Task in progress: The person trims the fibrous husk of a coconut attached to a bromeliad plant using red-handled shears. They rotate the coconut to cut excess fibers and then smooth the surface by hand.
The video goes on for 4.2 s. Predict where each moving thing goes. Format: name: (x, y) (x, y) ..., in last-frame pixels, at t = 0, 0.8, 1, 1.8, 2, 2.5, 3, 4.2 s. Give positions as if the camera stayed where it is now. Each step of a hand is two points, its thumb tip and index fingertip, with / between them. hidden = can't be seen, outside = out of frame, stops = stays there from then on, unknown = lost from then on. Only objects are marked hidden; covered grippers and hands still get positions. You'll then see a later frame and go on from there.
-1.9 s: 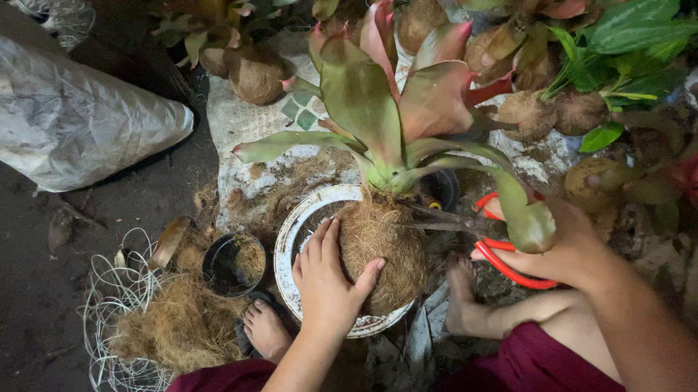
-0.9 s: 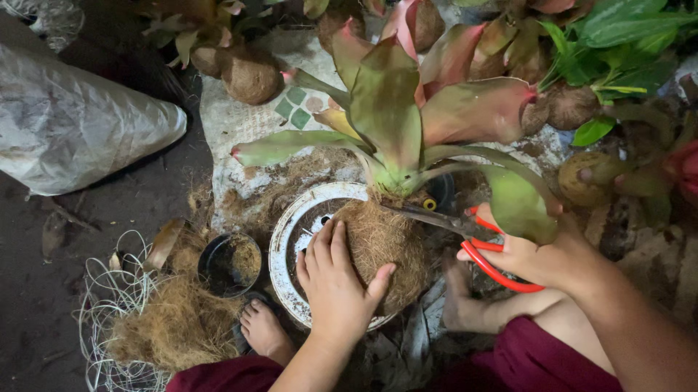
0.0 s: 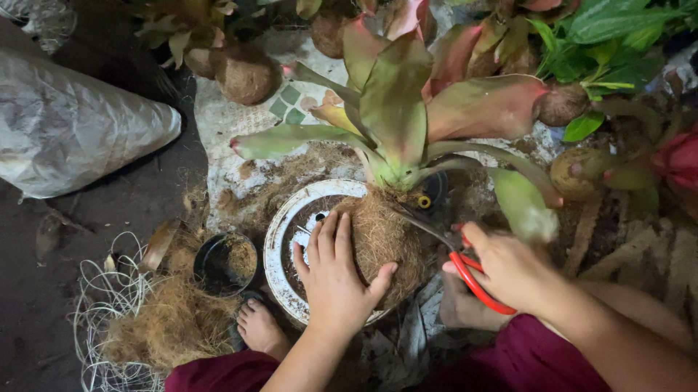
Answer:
red-handled shears: (456, 246) (465, 233) (465, 227) (477, 229) (484, 234) (460, 235) (475, 230) (471, 236)
left hand: (392, 267)/(342, 216) (404, 280)/(351, 226) (403, 279)/(350, 225) (404, 276)/(351, 224) (405, 276)/(352, 224) (404, 278)/(350, 226) (403, 275)/(350, 224) (403, 281)/(352, 228)
right hand: (447, 268)/(465, 238) (461, 261)/(481, 223) (461, 252)/(478, 215) (474, 256)/(494, 218) (486, 261)/(502, 219) (455, 263)/(477, 224) (463, 255)/(487, 229) (471, 267)/(488, 219)

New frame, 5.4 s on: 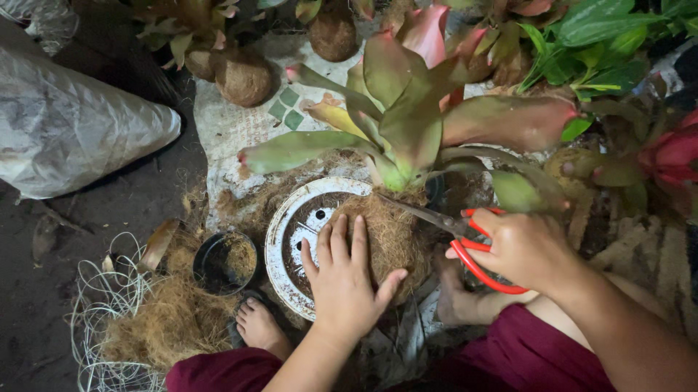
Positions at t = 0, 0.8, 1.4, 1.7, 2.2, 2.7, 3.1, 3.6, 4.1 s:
bromeliad with coconut fiber ball: (392, 233) (365, 220) (367, 214) (372, 216) (375, 219) (377, 220) (376, 221) (385, 218) (392, 221)
red-handled shears: (458, 229) (413, 231) (438, 202) (461, 210) (471, 205) (459, 206) (458, 211) (478, 212) (465, 213)
left hand: (404, 271)/(355, 217) (348, 237)/(310, 218) (377, 258)/(316, 211) (385, 266)/(323, 212) (391, 269)/(329, 214) (394, 271)/(331, 214) (393, 270)/(331, 213) (404, 263)/(343, 210) (414, 273)/(359, 213)
right hand: (449, 255)/(470, 219) (406, 246)/(421, 231) (433, 229)/(446, 189) (461, 235)/(472, 187) (475, 228)/(482, 182) (458, 232)/(467, 192) (458, 238)/(475, 204) (480, 237)/(495, 200) (463, 240)/(489, 206)

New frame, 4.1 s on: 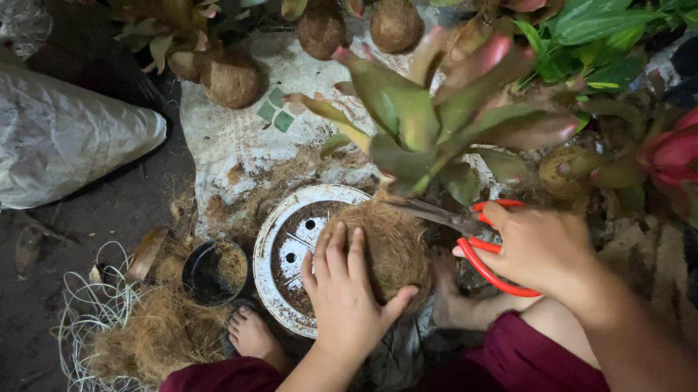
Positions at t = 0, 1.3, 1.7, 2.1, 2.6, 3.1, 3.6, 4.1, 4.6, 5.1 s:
bromeliad with coconut fiber ball: (388, 236) (394, 236) (394, 237) (394, 236) (394, 236) (389, 227) (374, 230) (343, 231) (355, 226) (356, 227)
red-handled shears: (465, 224) (476, 226) (474, 226) (473, 227) (471, 229) (487, 223) (419, 241) (396, 236) (444, 222) (446, 228)
left hand: (412, 290)/(354, 228) (420, 291)/(363, 230) (419, 294)/(363, 232) (418, 293)/(362, 231) (417, 291)/(363, 230) (407, 286)/(351, 226) (336, 226)/(318, 218) (333, 250)/(289, 232) (350, 262)/(317, 219) (350, 264)/(321, 220)
right hand: (462, 253)/(490, 216) (475, 256)/(500, 216) (473, 255)/(491, 218) (472, 255)/(491, 222) (466, 255)/(483, 218) (480, 249)/(500, 224) (408, 261)/(423, 241) (391, 257)/(397, 234) (439, 249)/(451, 206) (448, 253)/(461, 211)

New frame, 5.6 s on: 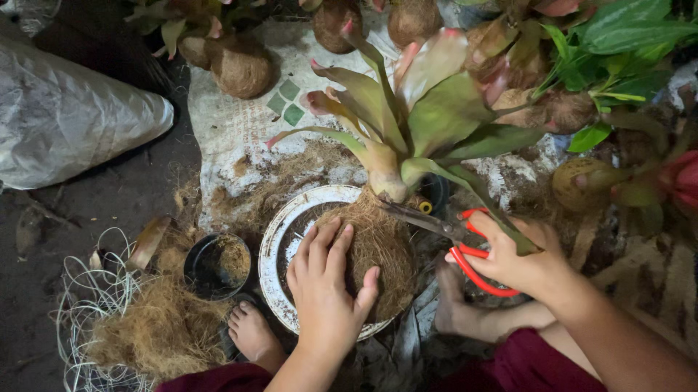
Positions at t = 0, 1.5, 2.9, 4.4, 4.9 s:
bromeliad with coconut fiber ball: (377, 231) (393, 225) (396, 226) (389, 234) (391, 234)
red-handled shears: (456, 233) (482, 245) (477, 243) (456, 245) (462, 243)
left hand: (375, 274)/(347, 227) (412, 282)/(382, 231) (413, 280)/(382, 228) (409, 281)/(379, 230) (407, 280)/(377, 231)
right hand: (451, 259)/(468, 220) (475, 267)/(493, 239) (475, 267)/(497, 232) (447, 265)/(483, 243) (457, 267)/(489, 247)

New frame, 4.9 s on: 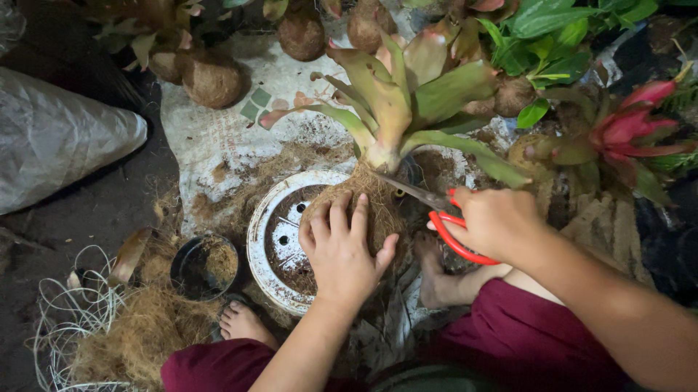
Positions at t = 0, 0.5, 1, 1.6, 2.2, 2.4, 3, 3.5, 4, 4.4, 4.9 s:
bromeliad with coconut fiber ball: (374, 197) (376, 197) (377, 196) (377, 197) (327, 215) (314, 220) (300, 225) (308, 229) stops
red-handled shears: (438, 204) (422, 200) (437, 195) (421, 189) (420, 212) (393, 226) (375, 192) (379, 188) (379, 189) (389, 183) (388, 189)
left hand: (393, 237)/(361, 195) (393, 236)/(360, 195) (394, 236)/(361, 194) (394, 236)/(362, 193) (292, 242)/(273, 203) (268, 244)/(263, 211) (295, 236)/(262, 222) (304, 246)/(267, 219) stops
right hand: (436, 224)/(463, 205) (420, 219)/(448, 200) (432, 214)/(456, 193) (416, 209)/(439, 190) (414, 235)/(429, 209) (392, 248)/(397, 217) (383, 219)/(390, 181) (392, 210)/(390, 171) (394, 213)/(394, 178) (400, 206)/(406, 177) (403, 211)/(400, 174)

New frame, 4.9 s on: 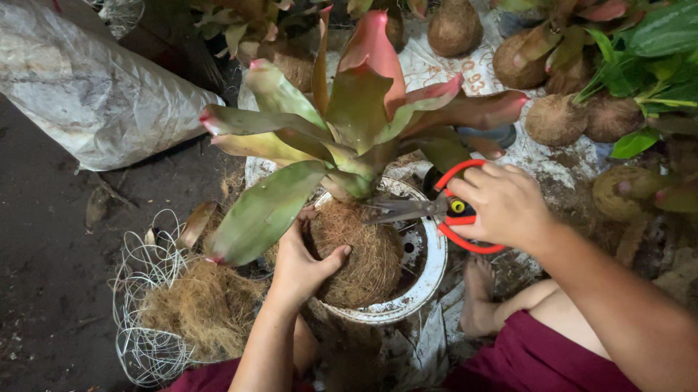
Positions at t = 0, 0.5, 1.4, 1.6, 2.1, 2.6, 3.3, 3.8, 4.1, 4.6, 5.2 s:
red-handled shears: (438, 208) (427, 218) (427, 238) (428, 253) stops
left hand: (348, 250)/(315, 211) (348, 252)/(316, 213) (326, 239)/(305, 203) (331, 245)/(311, 205) (338, 251)/(318, 207) (333, 249)/(315, 207) (341, 247)/(319, 207) (339, 248)/(319, 208) (341, 247)/(319, 208) (338, 246)/(319, 207) (334, 245)/(317, 206)
right hand: (452, 228)/(456, 190) (435, 235)/(441, 202) (419, 241)/(436, 217) (410, 224)/(419, 197) (363, 207)/(360, 185) (393, 196)/(389, 180) (349, 229)/(339, 208) (414, 189)/(399, 180) (370, 207)/(329, 194) (394, 187)/(395, 184) (399, 188)/(385, 182)

